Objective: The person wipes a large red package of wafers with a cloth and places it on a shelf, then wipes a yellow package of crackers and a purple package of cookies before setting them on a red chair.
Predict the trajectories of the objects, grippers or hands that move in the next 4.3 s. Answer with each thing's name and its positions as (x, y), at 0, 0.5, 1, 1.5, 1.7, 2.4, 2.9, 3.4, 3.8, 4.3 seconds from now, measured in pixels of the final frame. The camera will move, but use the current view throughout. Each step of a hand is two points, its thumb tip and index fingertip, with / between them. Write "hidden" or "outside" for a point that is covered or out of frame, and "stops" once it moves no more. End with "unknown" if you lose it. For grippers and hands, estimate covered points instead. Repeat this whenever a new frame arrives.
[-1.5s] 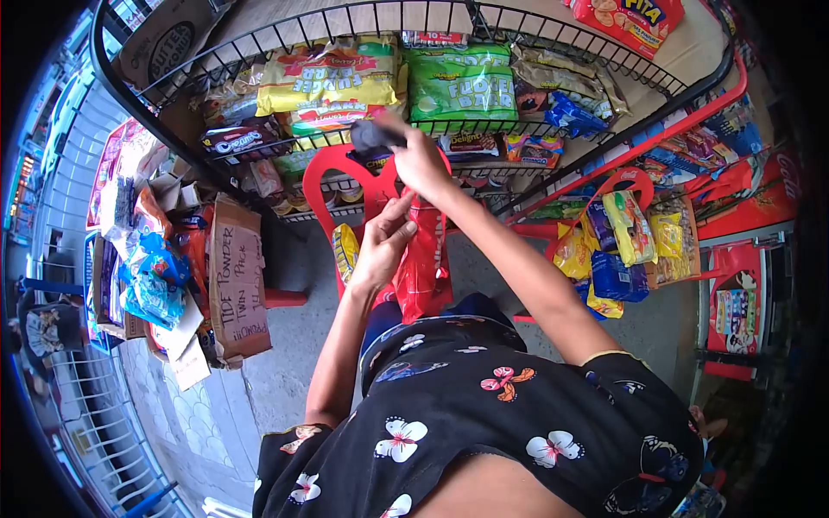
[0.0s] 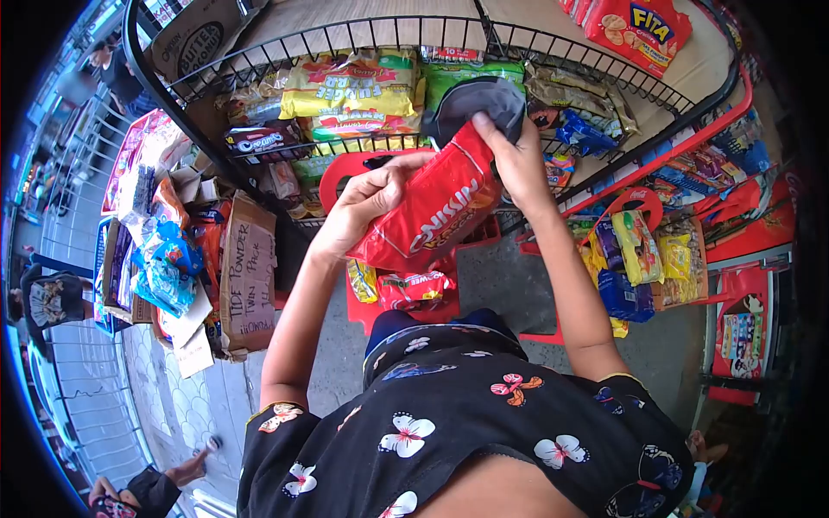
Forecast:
dark gray cloth: (477, 106) (414, 219) (455, 165) (496, 164) (523, 163) (446, 212) (460, 124) (409, 217) (492, 132) (550, 157)
red Nissin wafer package: (434, 205) (438, 173) (421, 212) (409, 208) (435, 195) (409, 153) (436, 204) (466, 182) (451, 212) (452, 181)
left hand: (402, 176)/(406, 198) (373, 190)/(393, 174) (391, 180)/(401, 167) (342, 166)/(367, 155) (331, 165)/(349, 158) (386, 190)/(397, 182) (421, 236)/(417, 190) (408, 223)/(400, 198) (426, 234)/(438, 207) (421, 216)/(425, 185)
right hand: (478, 118)/(477, 103) (421, 239)/(417, 222) (445, 176)/(440, 153) (488, 201)/(470, 187) (510, 199)/(491, 175) (464, 220)/(461, 202) (468, 164)/(442, 133) (419, 240)/(399, 218) (506, 156)/(495, 122) (540, 173)/(539, 166)

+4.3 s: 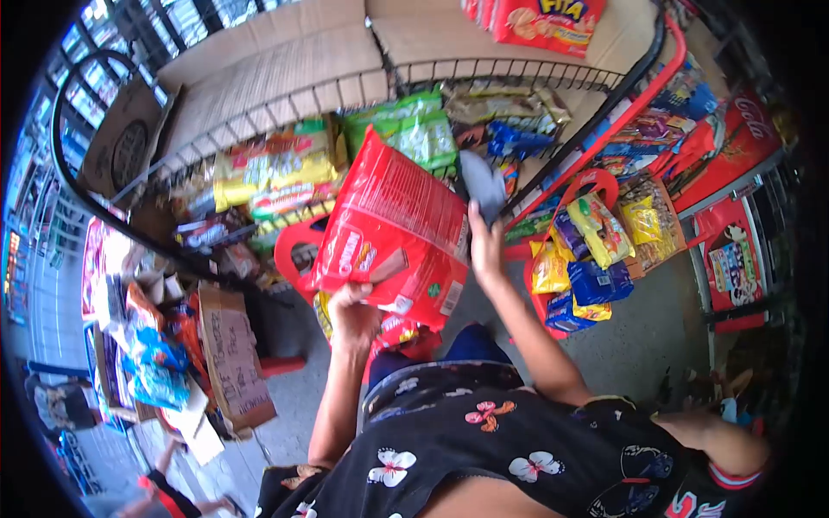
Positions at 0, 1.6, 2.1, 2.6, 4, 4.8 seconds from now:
dark gray cloth: (481, 185) (642, 162) (606, 184) hidden (414, 346) (399, 240)
red Nissin wafer package: (391, 233) (610, 26) (594, 51) stops
red Nissin wafer package: hidden (393, 283) (393, 283) (393, 283) (389, 269) (430, 252)
left hand: (361, 290)/(361, 253) (583, 13)/outside (555, 34)/outside unknown
right hand: (473, 205)/(472, 196) (644, 172)/(637, 174) (637, 174)/(620, 162) unknown

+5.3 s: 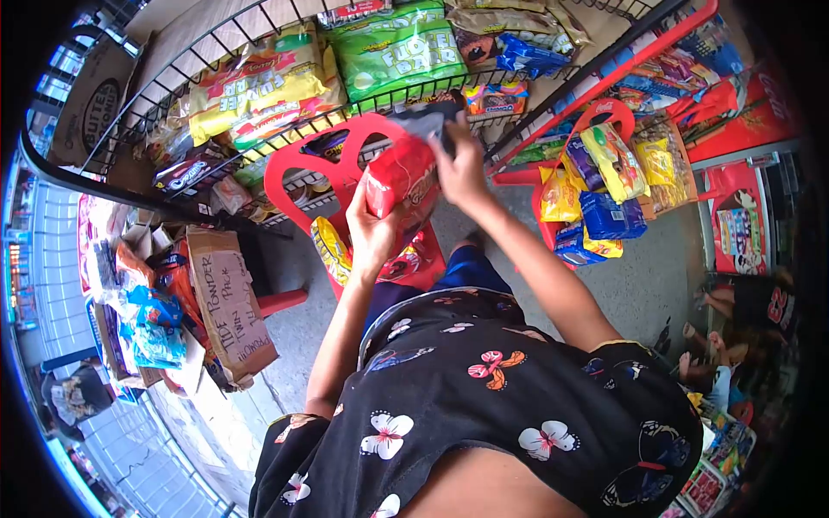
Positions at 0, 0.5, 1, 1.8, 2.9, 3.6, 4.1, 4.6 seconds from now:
dark gray cloth: (430, 122) (450, 116) (412, 140) (388, 142) (443, 126) (396, 207) (427, 59) (458, 76)
red Nissin wafer package: (402, 184) (412, 180) (390, 194) (381, 209) (373, 186) (373, 145) (389, 152) (373, 153)
left hand: (407, 202)/(387, 174) (405, 205)/(388, 174) (395, 212)/(374, 177) (353, 211)/(339, 194) (314, 212)/(331, 189) (314, 181)/(341, 161) (327, 181)/(353, 159) (339, 194)/(351, 170)
right hand: (429, 139)/(427, 127) (459, 139)/(449, 110) (435, 168)/(415, 134) (379, 154)/(386, 149) (438, 134)/(430, 150) (409, 249)/(387, 227) (450, 71)/(451, 43) (476, 72)/(468, 58)

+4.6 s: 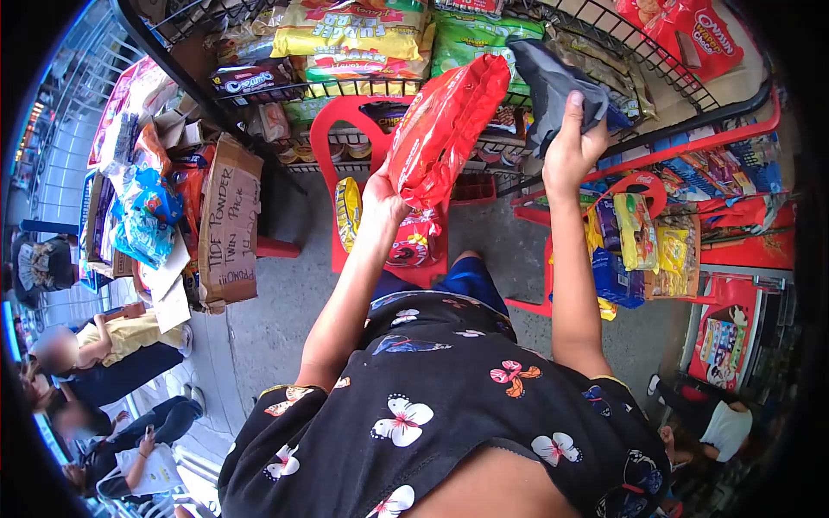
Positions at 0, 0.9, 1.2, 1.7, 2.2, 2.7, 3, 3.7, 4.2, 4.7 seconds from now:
dark gray cloth: (557, 91) (409, 142) (458, 108) (419, 137) (434, 118) (496, 111) (494, 118) (486, 142) (479, 163) (473, 90)
red Nissin wafer package: (443, 129) (472, 134) (420, 168) (430, 174) (424, 169) (437, 174) (440, 163) (446, 149) (443, 129) (421, 144)
left hand: (395, 154)/(415, 137) (414, 169)/(399, 141) (419, 180)/(399, 145) (418, 189)/(403, 154) (430, 180)/(403, 147) (419, 187)/(402, 153) (381, 137)/(383, 115) (384, 155)/(428, 145) (453, 169)/(429, 135) (395, 164)/(411, 140)
right hand: (574, 93)/(570, 80) (425, 173)/(401, 143) (457, 130)/(448, 108) (444, 172)/(420, 136) (470, 144)/(460, 112) (495, 118)/(491, 117) (510, 161)/(483, 150) (507, 156)/(482, 141) (447, 175)/(462, 146) (458, 142)/(464, 103)

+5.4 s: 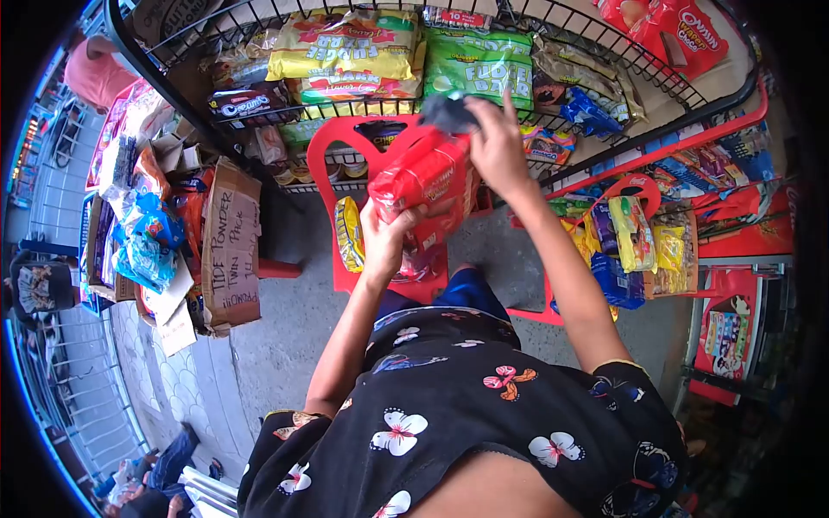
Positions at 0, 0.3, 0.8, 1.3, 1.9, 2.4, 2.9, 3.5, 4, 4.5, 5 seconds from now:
dark gray cloth: (449, 114) (532, 118) (464, 193) (452, 189) (430, 236) (405, 250) (427, 200) (486, 207) (533, 119) (541, 87) (466, 115)
red Nissin wafer package: (425, 181) (436, 209) (425, 188) (424, 179) (427, 178) (435, 169) (437, 137) (437, 150) (452, 163) (462, 174) (412, 158)
left hand: (420, 208)/(414, 181) (400, 208)/(402, 185) (426, 222)/(417, 198) (428, 223)/(403, 181) (421, 227)/(409, 178) (425, 219)/(406, 174) (429, 201)/(407, 153) (431, 201)/(406, 157) (444, 212)/(411, 165) (438, 220)/(417, 171) (349, 169)/(367, 151)
right hand: (471, 126)/(469, 107) (548, 103)/(555, 96) (442, 205)/(424, 198) (447, 198)/(431, 189) (424, 249)/(402, 246) (422, 255)/(403, 241) (426, 217)/(413, 197) (471, 234)/(445, 217) (520, 131)/(507, 112) (552, 105)/(540, 83) (473, 152)/(461, 116)

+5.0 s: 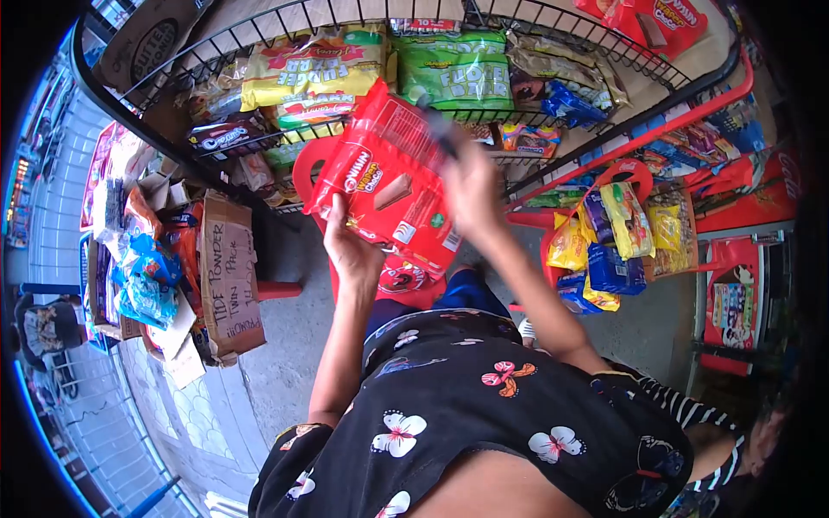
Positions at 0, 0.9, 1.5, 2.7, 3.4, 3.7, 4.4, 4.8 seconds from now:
dark gray cloth: (440, 129) (469, 121) (539, 200) (741, 102) (686, 49) (673, 36) (691, 33) (691, 43)
red Nissin wafer package: (391, 179) (403, 157) (504, 36) (710, 28) (675, 21) (672, 14) (676, 24) (680, 24)
left hand: (330, 198)/(347, 176) (324, 188)/(348, 161) (378, 82)/(393, 42) (709, 34)/(688, 1) (638, 42)/outside (639, 38)/outside (648, 33)/(693, 11) (653, 37)/(696, 15)
right hand: (452, 166)/(435, 132) (461, 150)/(467, 120) (543, 230)/(563, 185) (732, 98)/(733, 98) (688, 63)/(693, 54) (676, 52)/(683, 43) (691, 43)/(715, 22) (689, 54)/(716, 40)

